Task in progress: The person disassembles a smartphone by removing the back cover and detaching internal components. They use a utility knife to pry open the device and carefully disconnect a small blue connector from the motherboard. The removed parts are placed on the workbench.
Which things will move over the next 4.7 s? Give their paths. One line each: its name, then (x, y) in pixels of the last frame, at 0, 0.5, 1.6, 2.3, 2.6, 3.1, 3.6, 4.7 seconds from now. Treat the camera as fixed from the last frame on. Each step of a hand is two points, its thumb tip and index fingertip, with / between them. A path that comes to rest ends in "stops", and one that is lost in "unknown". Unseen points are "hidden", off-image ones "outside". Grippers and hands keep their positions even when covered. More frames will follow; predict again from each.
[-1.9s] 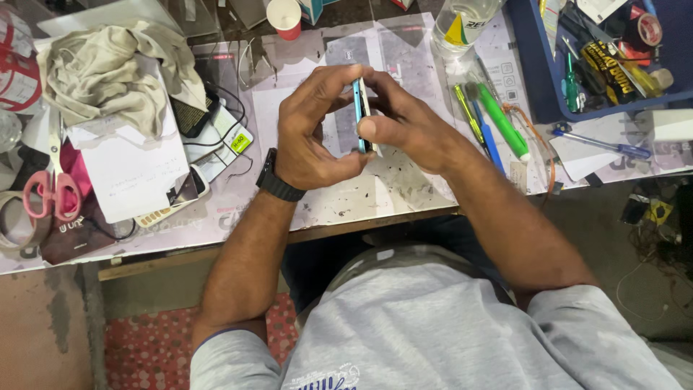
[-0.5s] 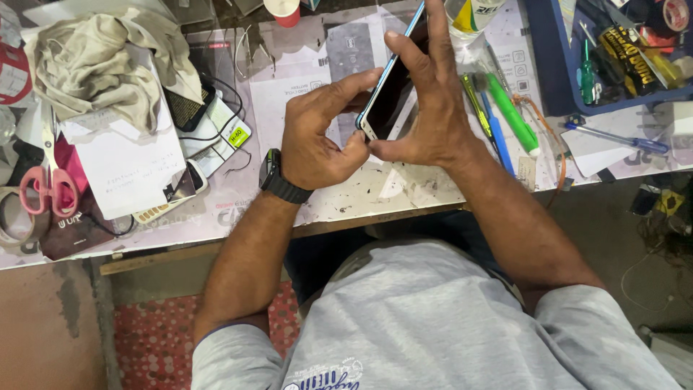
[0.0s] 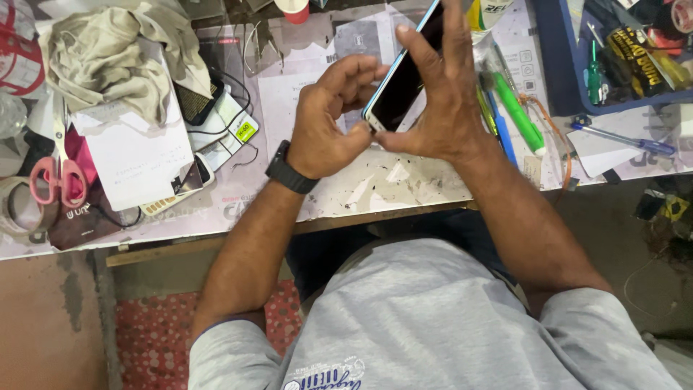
white-framed smartphone body: (407, 71) (399, 82) (399, 84) (393, 88) (387, 96) (382, 101) (377, 115) (370, 121)
blue phone back cover: (397, 62) (391, 74) (386, 80) (379, 84) (371, 96) (364, 103) (355, 121) (348, 129)
left hand: (363, 126)/(369, 57) (357, 130)/(371, 58) (359, 134)/(381, 67) (368, 131)/(389, 68) (363, 128)/(385, 71) (360, 123)/(382, 69) (360, 108)/(371, 41) (358, 101)/(371, 44)
right hand: (373, 129)/(407, 35) (376, 147)/(394, 52) (378, 143)/(389, 60) (376, 157)/(384, 69) (372, 165)/(376, 86) (366, 169)/(366, 95) (361, 179)/(357, 101) (363, 190)/(352, 113)

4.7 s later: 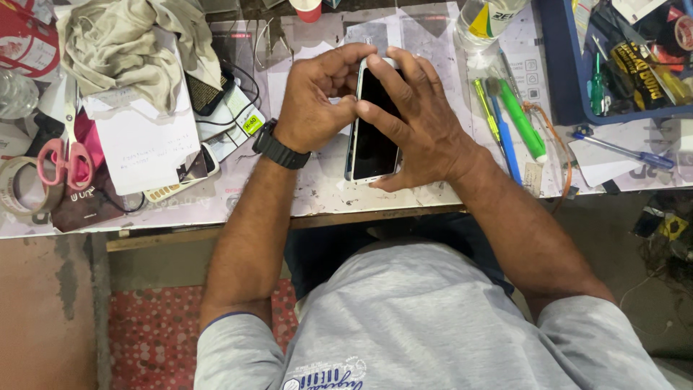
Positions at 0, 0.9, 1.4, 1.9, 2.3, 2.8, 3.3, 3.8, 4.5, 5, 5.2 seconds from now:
white-framed smartphone body: (376, 119) (377, 122) (380, 112) (403, 87) (417, 90) (431, 82) (457, 101) (450, 116) (464, 118) (418, 130) (406, 142)
blue phone back cover: (354, 126) (351, 128) (355, 115) (392, 93) (386, 102) (390, 86) (423, 104) (443, 112) (435, 113) (303, 76) (300, 86)
left hand: (365, 99)/(381, 43) (351, 90)/(375, 50) (361, 75)/(375, 24) (410, 137)/(408, 48) (398, 129)/(400, 52) (392, 123)/(392, 33) (419, 147)/(425, 69) (430, 150)/(444, 78) (433, 149)/(433, 78) (292, 46)/(306, 25) (302, 59)/(300, 49)
right hand: (365, 188)/(359, 109) (370, 189)/(356, 112) (365, 186)/(367, 84) (410, 136)/(410, 24) (439, 116)/(406, 27) (467, 82)/(393, 63) (483, 86)/(407, 83) (495, 95)/(410, 72) (504, 81)/(413, 90) (479, 110)/(406, 78) (463, 121)/(396, 91)

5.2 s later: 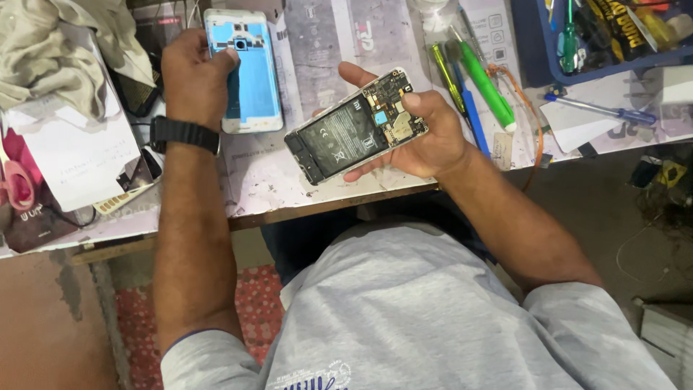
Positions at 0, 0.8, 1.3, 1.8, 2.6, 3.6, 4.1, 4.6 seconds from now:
white-framed smartphone body: (356, 126) (359, 107) (361, 109) (360, 109) (364, 110) (363, 111) (365, 107) (357, 92)
left hand: (237, 42)/(234, 30) (347, 114)/(346, 105) (347, 102)/(347, 73) (347, 103)/(344, 78) (353, 101)/(347, 85) (350, 92)/(346, 84) (352, 93)/(352, 80) (341, 92)/(334, 67)
right hand: (411, 99)/(342, 69) (378, 112)/(371, 64) (367, 105)/(372, 69) (366, 104)/(369, 72) (371, 98)/(375, 68) (367, 100)/(372, 71) (368, 96)/(385, 45) (363, 97)/(365, 62)

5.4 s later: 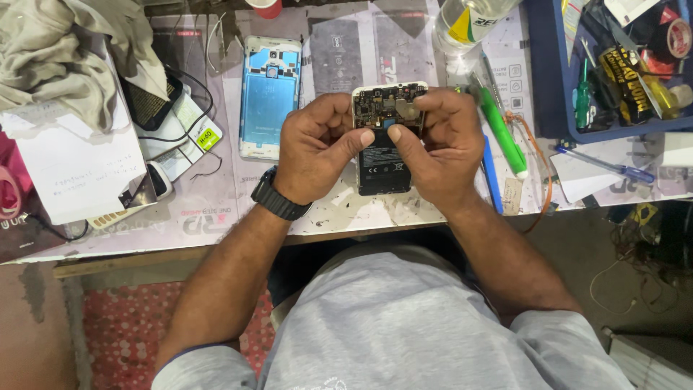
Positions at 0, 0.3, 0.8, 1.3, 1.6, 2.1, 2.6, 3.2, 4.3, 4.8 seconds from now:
right hand: (396, 132)/(421, 104) (388, 134)/(401, 109) (385, 134)/(396, 119) (382, 143)/(394, 136) (380, 150)/(388, 141) (383, 149)/(386, 144) (387, 147)/(410, 124) (412, 125)/(430, 100) (398, 125)/(426, 87) (434, 122)/(448, 95)

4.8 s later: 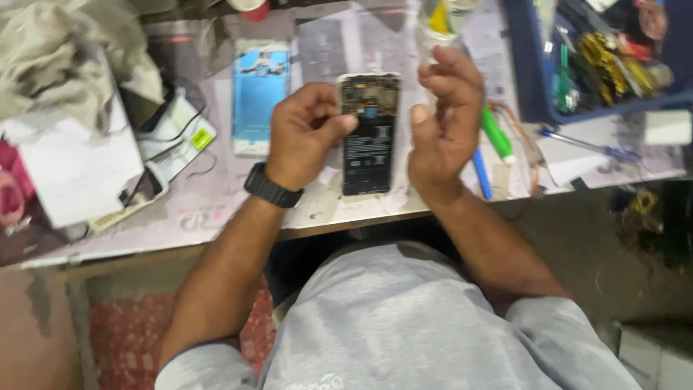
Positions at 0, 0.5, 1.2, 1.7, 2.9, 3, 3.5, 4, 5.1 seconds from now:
white-framed smartphone body: (368, 133) (347, 140) (355, 144) (362, 142) stops
black and yellow adhesive tube: (604, 67) (604, 67) (602, 57) (604, 49) (408, 93) (399, 86) (402, 168) (421, 187) (432, 178)
left hand: (351, 120)/(346, 102) (338, 116)/(332, 87) (347, 123)/(337, 97) (345, 115)/(339, 93) (360, 201)/(355, 169) (361, 202)/(356, 169) (371, 160)/(378, 146) (405, 181)/(406, 168) (423, 163)/(402, 167)
right hand: (416, 109)/(427, 81) (620, 77)/(633, 67) (621, 54)/(620, 31) (574, 67)/(608, 50) (411, 111)/(416, 93) (404, 113)/(404, 102) (413, 191)/(395, 170) (426, 209)/(410, 185) (429, 195)/(446, 162)

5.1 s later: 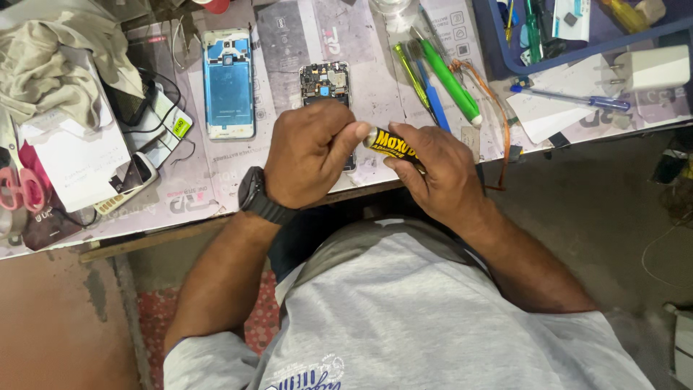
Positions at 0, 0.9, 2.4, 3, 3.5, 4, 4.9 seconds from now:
white-framed smartphone body: (327, 108) (327, 108) (327, 108) (327, 108) (327, 108) (327, 108) (312, 129)
black and yellow adhesive tube: (392, 145) (364, 174) (342, 167) outside outside (524, 1) (524, 1)
yellow glue tube with white nozzle: outside outside outside outside outside (581, 6) (361, 90)
left hand: (366, 127)/(351, 133) (341, 175)/(327, 162) (319, 168)/(314, 155) (320, 160)/(314, 158) (311, 143)/(300, 147) (358, 137)/(294, 86) (311, 146)/(285, 115)
right hand: (387, 161)/(395, 125) (365, 188)/(366, 154) (353, 179)/(354, 150) outside unknown

